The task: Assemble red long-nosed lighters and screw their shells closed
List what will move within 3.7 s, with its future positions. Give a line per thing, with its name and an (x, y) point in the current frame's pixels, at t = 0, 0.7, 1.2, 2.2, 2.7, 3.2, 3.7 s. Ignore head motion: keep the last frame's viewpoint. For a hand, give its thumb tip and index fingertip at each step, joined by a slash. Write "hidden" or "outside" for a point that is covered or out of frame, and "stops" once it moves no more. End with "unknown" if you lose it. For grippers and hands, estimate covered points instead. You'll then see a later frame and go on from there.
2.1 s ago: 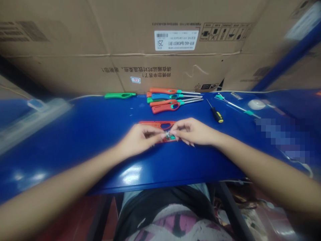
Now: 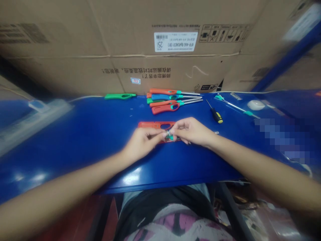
small translucent lighter fuel tank with valve: (167, 134) (166, 133) (166, 134) (159, 136) stops
left hand: (167, 135)/(169, 133) (167, 135)/(167, 133) (167, 135)/(169, 132) (157, 140)/(159, 139) (156, 140)/(158, 138) (158, 141)/(161, 139) (159, 142)/(161, 140)
right hand: (168, 132)/(172, 136) (170, 129)/(170, 132) (167, 133)/(171, 135) (177, 141)/(175, 138) (179, 138)/(178, 140) (175, 150)/(160, 139) (174, 152)/(160, 138)

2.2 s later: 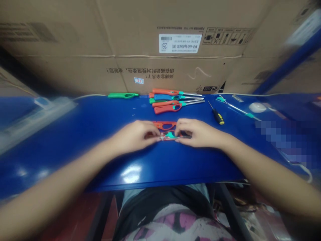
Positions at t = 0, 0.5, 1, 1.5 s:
right hand: (179, 141)/(177, 138) (181, 138)/(180, 139) (177, 150)/(162, 139) (176, 152)/(162, 138)

